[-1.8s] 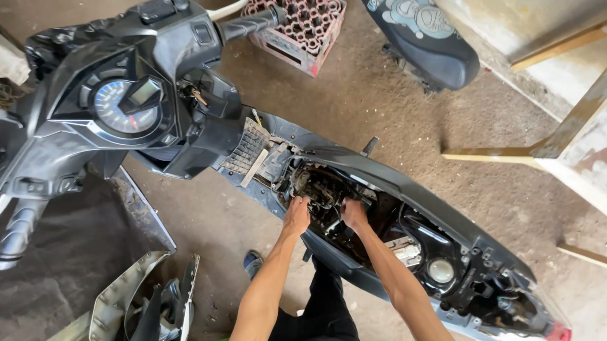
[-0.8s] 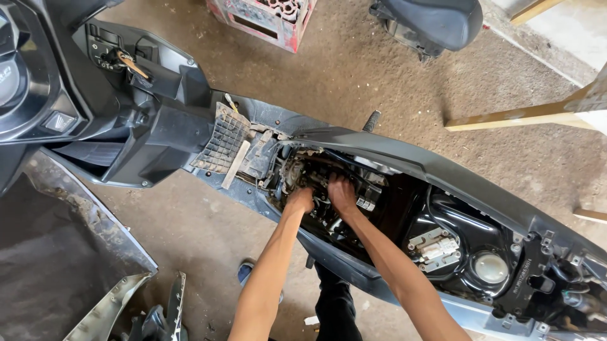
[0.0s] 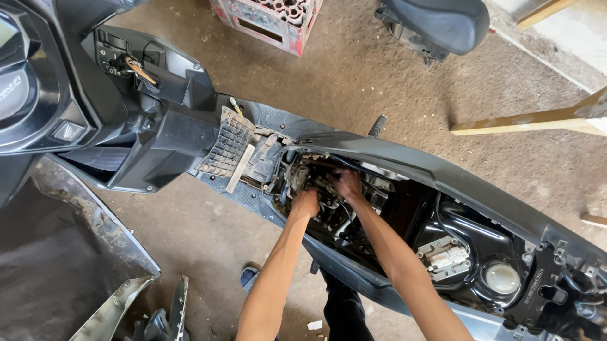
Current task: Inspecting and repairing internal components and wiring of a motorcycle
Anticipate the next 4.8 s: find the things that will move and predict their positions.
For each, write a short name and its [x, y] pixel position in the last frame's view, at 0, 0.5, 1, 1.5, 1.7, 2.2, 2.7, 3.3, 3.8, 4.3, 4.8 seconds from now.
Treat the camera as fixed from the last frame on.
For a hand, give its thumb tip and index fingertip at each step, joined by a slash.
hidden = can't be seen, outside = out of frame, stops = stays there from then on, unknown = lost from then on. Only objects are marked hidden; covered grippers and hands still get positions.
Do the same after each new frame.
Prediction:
left hand: [315, 204]/[313, 194] [315, 201]/[314, 183] [308, 198]/[309, 183] [313, 198]/[311, 187] [313, 197]/[312, 188] [310, 197]/[312, 189] [311, 198]/[311, 188] [312, 198]/[311, 188] [302, 196]/[303, 195] [302, 196]/[303, 193] [310, 202]/[310, 195]
right hand: [327, 177]/[333, 174] [330, 185]/[326, 178] [317, 179]/[317, 166] [314, 170]/[314, 164] [313, 169]/[314, 166] [315, 172]/[312, 168] [319, 175]/[312, 170] [316, 170]/[319, 171] [316, 183]/[319, 180] [327, 180]/[325, 182] [340, 180]/[341, 181]

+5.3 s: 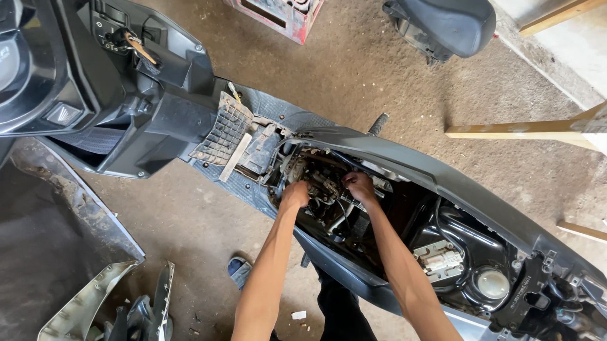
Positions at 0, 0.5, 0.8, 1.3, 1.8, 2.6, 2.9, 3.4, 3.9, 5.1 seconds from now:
left hand: [308, 195]/[308, 187] [309, 196]/[311, 187] [308, 194]/[311, 184] [309, 193]/[312, 183] [310, 192]/[313, 182] [311, 192]/[313, 184] [310, 191]/[313, 183] [309, 192]/[314, 183] [310, 192]/[315, 180] [293, 196]/[298, 188]
right hand: [341, 182]/[342, 180] [337, 184]/[340, 183] [338, 185]/[338, 186] [339, 185]/[342, 187] [337, 188]/[340, 192] [341, 185]/[344, 186] [337, 187]/[339, 190] [348, 177]/[345, 174] [328, 186]/[327, 178] [348, 196]/[347, 199]

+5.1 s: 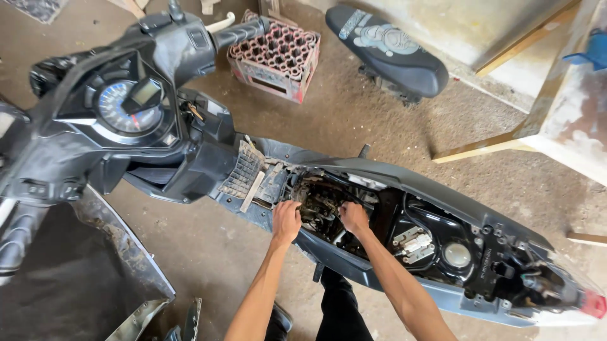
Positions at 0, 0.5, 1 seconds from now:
left hand: [297, 211]/[300, 204] [300, 227]/[301, 219] [327, 284]/[329, 271]
right hand: [342, 209]/[341, 212] [349, 227]/[347, 226] [388, 260]/[387, 257]

